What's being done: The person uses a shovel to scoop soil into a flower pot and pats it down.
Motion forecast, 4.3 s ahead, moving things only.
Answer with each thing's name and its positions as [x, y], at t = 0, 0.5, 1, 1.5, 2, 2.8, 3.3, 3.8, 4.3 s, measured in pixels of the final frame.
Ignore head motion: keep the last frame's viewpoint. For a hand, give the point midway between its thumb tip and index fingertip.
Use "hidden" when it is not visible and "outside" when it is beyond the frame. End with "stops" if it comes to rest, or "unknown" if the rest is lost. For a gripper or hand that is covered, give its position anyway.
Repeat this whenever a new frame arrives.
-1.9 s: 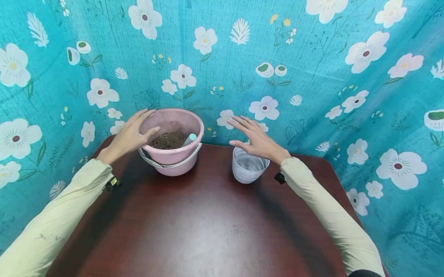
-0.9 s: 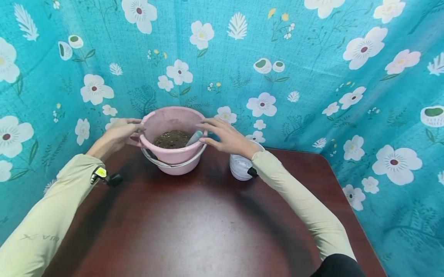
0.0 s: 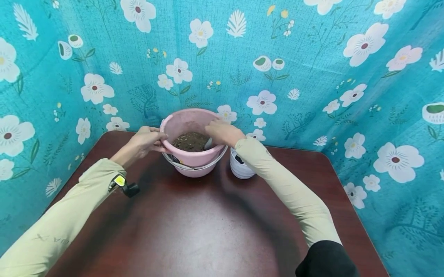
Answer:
pink bucket with white handle: [194, 143] [196, 143] [201, 143] [202, 143] [203, 144] stops
small light blue shovel: [210, 143] [211, 143] [212, 131] [210, 139] [211, 141] [208, 139] [215, 127] [222, 122] [237, 121]
left hand: [171, 134] [174, 132] [179, 134] [180, 130] [182, 135] stops
right hand: [214, 141] [215, 135] [224, 122] [221, 134] [222, 137] [221, 137] [229, 126] [238, 123] [254, 123]

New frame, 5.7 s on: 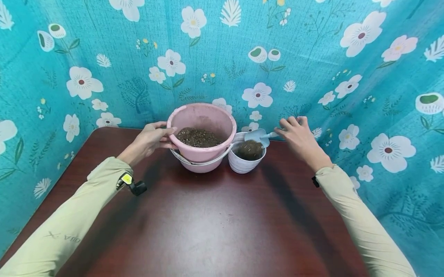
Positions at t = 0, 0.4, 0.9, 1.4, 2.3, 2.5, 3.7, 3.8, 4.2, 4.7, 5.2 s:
small light blue shovel: [264, 137] [263, 129] [254, 106] [224, 118] [204, 130] [197, 136] [197, 136] [196, 135] [199, 130] [209, 125] [221, 117]
right hand: [284, 131] [286, 122] [278, 107] [243, 113] [213, 121] [209, 130] [208, 130] [208, 131] [210, 127] [223, 122] [235, 118]

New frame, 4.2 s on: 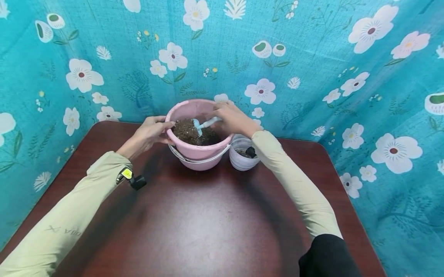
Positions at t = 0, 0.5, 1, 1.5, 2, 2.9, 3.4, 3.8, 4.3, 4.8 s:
small light blue shovel: [200, 127] [210, 121] [223, 114] [236, 113] [259, 115] [267, 129] [265, 127] [257, 111] [221, 111] [215, 121]
right hand: [212, 124] [225, 118] [237, 115] [252, 114] [274, 118] [285, 128] [287, 122] [282, 112] [240, 105] [219, 118]

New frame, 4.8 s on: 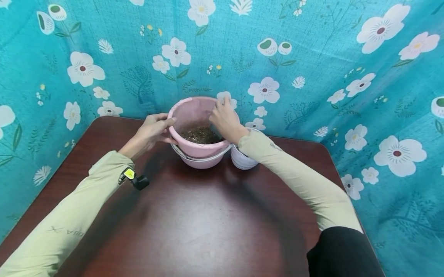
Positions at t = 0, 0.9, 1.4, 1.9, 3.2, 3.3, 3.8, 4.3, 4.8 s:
small light blue shovel: [218, 119] [208, 134] [202, 131] [205, 134] [205, 127] [206, 126] [216, 117] [228, 114] [245, 113]
right hand: [222, 117] [219, 127] [214, 128] [217, 131] [214, 126] [215, 125] [226, 116] [237, 114] [256, 113]

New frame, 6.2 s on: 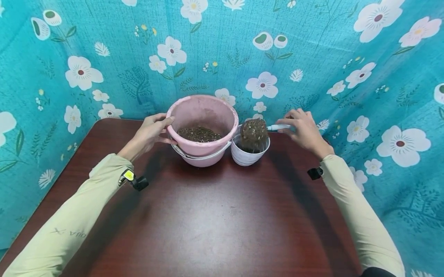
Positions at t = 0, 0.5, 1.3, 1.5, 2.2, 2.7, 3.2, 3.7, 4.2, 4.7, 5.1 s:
small light blue shovel: [269, 128] [265, 120] [230, 107] [216, 114] [206, 134] [206, 134] [206, 134] [203, 134] [204, 134] [204, 134] [204, 128]
right hand: [282, 126] [287, 114] [249, 101] [232, 102] [216, 123] [216, 123] [217, 125] [210, 130] [211, 131] [209, 128] [212, 126]

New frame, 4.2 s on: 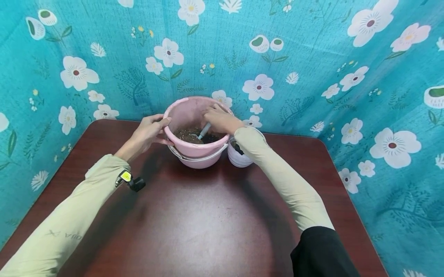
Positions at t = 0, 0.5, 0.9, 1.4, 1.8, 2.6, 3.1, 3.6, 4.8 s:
small light blue shovel: [201, 135] [201, 135] [201, 130] [208, 123] [212, 119] [227, 110] [246, 113] [265, 115] [262, 115]
right hand: [208, 132] [206, 129] [209, 127] [219, 120] [224, 116] [238, 110] [258, 112] [277, 116] [282, 108]

